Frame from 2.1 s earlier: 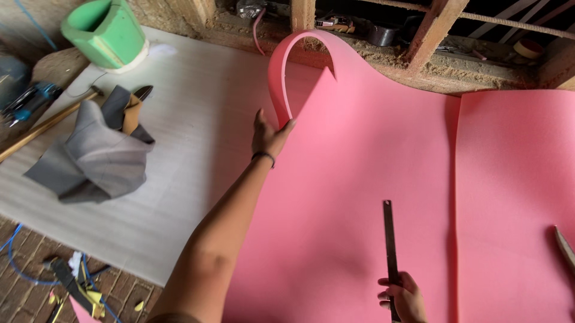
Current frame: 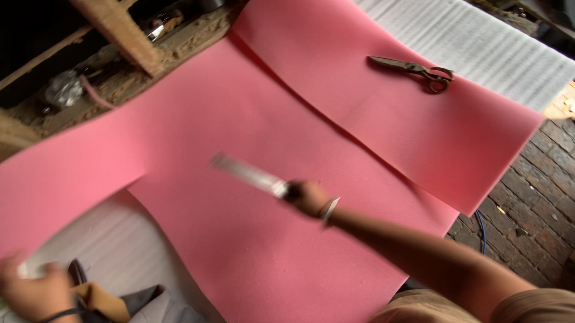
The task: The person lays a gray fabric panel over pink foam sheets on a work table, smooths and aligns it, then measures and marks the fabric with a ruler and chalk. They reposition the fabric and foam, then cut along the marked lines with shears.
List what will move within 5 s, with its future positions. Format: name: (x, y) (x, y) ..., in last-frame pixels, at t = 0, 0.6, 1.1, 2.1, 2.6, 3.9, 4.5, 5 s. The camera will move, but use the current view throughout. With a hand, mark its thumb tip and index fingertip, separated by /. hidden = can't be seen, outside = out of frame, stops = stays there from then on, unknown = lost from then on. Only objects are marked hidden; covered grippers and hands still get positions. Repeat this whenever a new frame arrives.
pink foam sheet: (287, 161) (314, 139) (360, 91) (383, 74) (354, 78) (374, 152) stops
steel ruler: (253, 176) (403, 72) (427, 68) (495, 1) (377, 75) (236, 235) (156, 307) outside
large metal shears: (415, 70) (426, 62) (458, 54) outside (393, 77) (231, 241) (171, 298) outside
gray fabric panel with tan backing: (130, 305) (130, 305) (130, 305) (130, 305) (130, 305) (130, 305) outside outside
left hand: (78, 253)/(63, 245) (361, 173)/(341, 168) (382, 114)/(372, 115) (430, 126)/(412, 113) (402, 178)/(386, 181) (222, 287)/outside outside unknown
right hand: (281, 199)/(285, 190) (419, 87)/(421, 77) (436, 73)/(440, 86) (513, 28)/(506, 34) (408, 90)/(402, 100) (257, 246)/(260, 248) (185, 319)/(206, 309) outside

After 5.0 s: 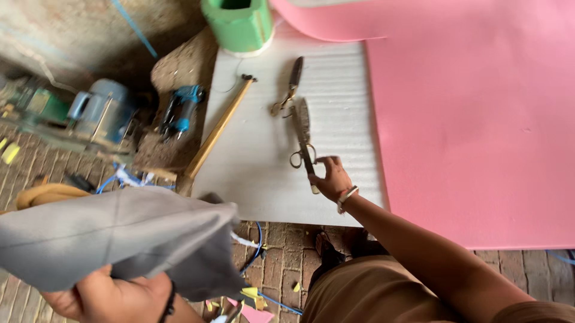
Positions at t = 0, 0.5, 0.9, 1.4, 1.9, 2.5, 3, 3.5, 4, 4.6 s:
steel ruler: (304, 151) (324, 144) stops
large metal shears: (304, 136) (327, 135) stops
gray fabric panel with tan backing: (126, 238) outside outside outside outside outside outside (567, 77) (540, 94) outside
left hand: (97, 250)/(73, 232) outside outside/(563, 140) (404, 29)/(389, 35) (384, 106)/(369, 111) (490, 107)/(481, 89) (460, 109)/(454, 85) (413, 133)/(405, 121) (420, 159)/(416, 150) (481, 124)/(475, 115)
right hand: (307, 180)/(316, 161) (559, 153)/(531, 123) (540, 177)/(532, 179) outside outside (526, 153)/(498, 151) outside (506, 143)/(506, 141) outside (524, 191)/(507, 187)

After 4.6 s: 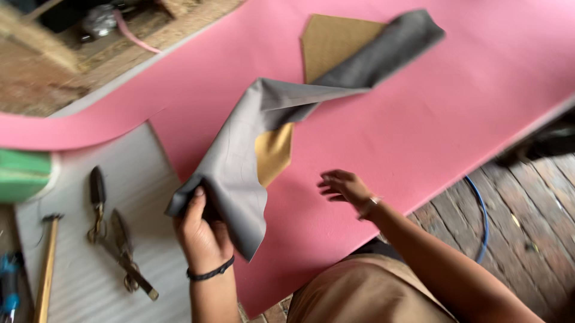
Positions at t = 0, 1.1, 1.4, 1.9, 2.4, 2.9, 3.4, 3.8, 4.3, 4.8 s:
gray fabric panel with tan backing: (283, 100) (274, 126) outside (303, 82) (312, 106) (309, 123) (309, 136) (320, 143) (326, 135) (332, 135)
left hand: (197, 190)/(197, 179) (100, 196)/(106, 181) outside (194, 210)/(194, 209) (212, 217)/(215, 226) (222, 242)/(223, 251) (229, 243)/(232, 250) (238, 254)/(234, 261) (244, 255)/(232, 260) (255, 243)/(232, 236)
right hand: (330, 177)/(324, 176) (445, 27)/(437, 38) outside (440, 47)/(452, 40) (380, 115)/(383, 121) (408, 122)/(410, 127) (435, 98)/(433, 104) (419, 143)/(422, 146) (418, 143)/(421, 147) (418, 151)/(421, 156)

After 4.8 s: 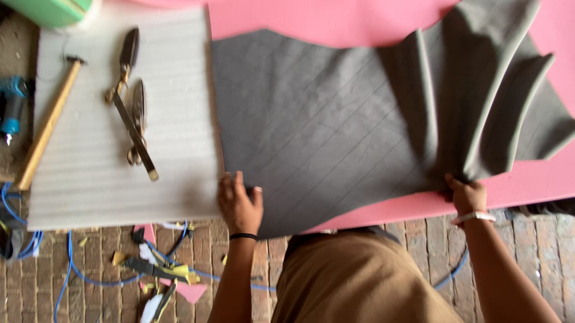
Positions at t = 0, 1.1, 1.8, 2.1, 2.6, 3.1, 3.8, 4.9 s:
gray fabric panel with tan backing: (377, 121) (351, 141) (359, 123) (398, 118) (376, 123) (387, 140) (392, 140) (388, 122)
left hand: (257, 189)/(238, 173) (289, 95)/(270, 74) (393, 130)/(380, 107) (388, 129)/(373, 107) (417, 138)/(398, 114) (399, 80)/(387, 54) (388, 69)/(382, 68) (455, 148)/(438, 120)
right hand: (448, 176)/(448, 182) (464, 197)/(455, 201) (519, 127)/(530, 122) outside (559, 165)/(563, 168) (525, 53)/(531, 53) (545, 31)/(555, 31) (560, 165)/(565, 176)

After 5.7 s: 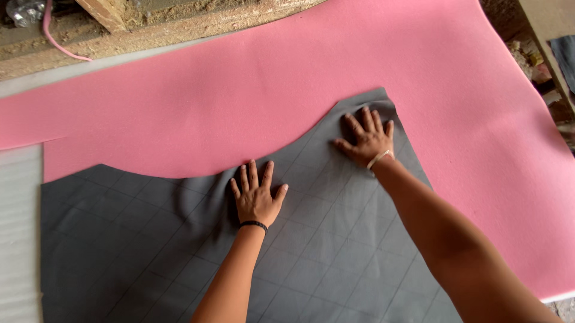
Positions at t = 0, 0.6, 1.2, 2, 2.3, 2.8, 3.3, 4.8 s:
gray fabric panel with tan backing: (265, 247) (274, 247) (276, 230) (277, 238) (263, 250) (251, 244) (232, 227) (247, 243)
left hand: (285, 186)/(269, 161) (286, 187)/(269, 162) (282, 184)/(265, 159) (207, 198)/(193, 175) (141, 199)/(121, 177) (141, 244)/(113, 224) outside (124, 279)/(105, 254)
right hand: (335, 140)/(348, 113) (378, 104)/(381, 92) (325, 132)/(329, 108) (241, 201)/(252, 169) (212, 212)/(220, 179) (214, 207)/(223, 174) outside/(156, 297) (168, 223)/(194, 193)

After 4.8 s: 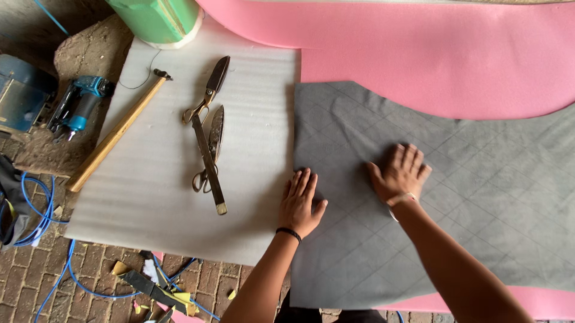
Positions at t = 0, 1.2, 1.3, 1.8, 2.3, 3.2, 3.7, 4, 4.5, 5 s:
steel ruler: (208, 164) (228, 153) (296, 133) (360, 77) (320, 79) (353, 83) (371, 87) (369, 95) (393, 109) (420, 119)
gray fabric panel with tan backing: (440, 206) (418, 197) stops
left hand: (325, 200)/(313, 172) (261, 197)/(260, 184) (308, 182)/(313, 175) (322, 108)/(298, 90) (315, 109)/(286, 94) (314, 113)/(286, 97) stops
right hand: (370, 164)/(404, 145) (310, 175)/(310, 160) (319, 182)/(313, 172) (394, 100)/(393, 99) (351, 87)/(350, 86) (384, 84)/(382, 85) (408, 102)/(406, 104) (397, 118)/(397, 118) (417, 130)/(416, 129) (448, 139)/(446, 137)

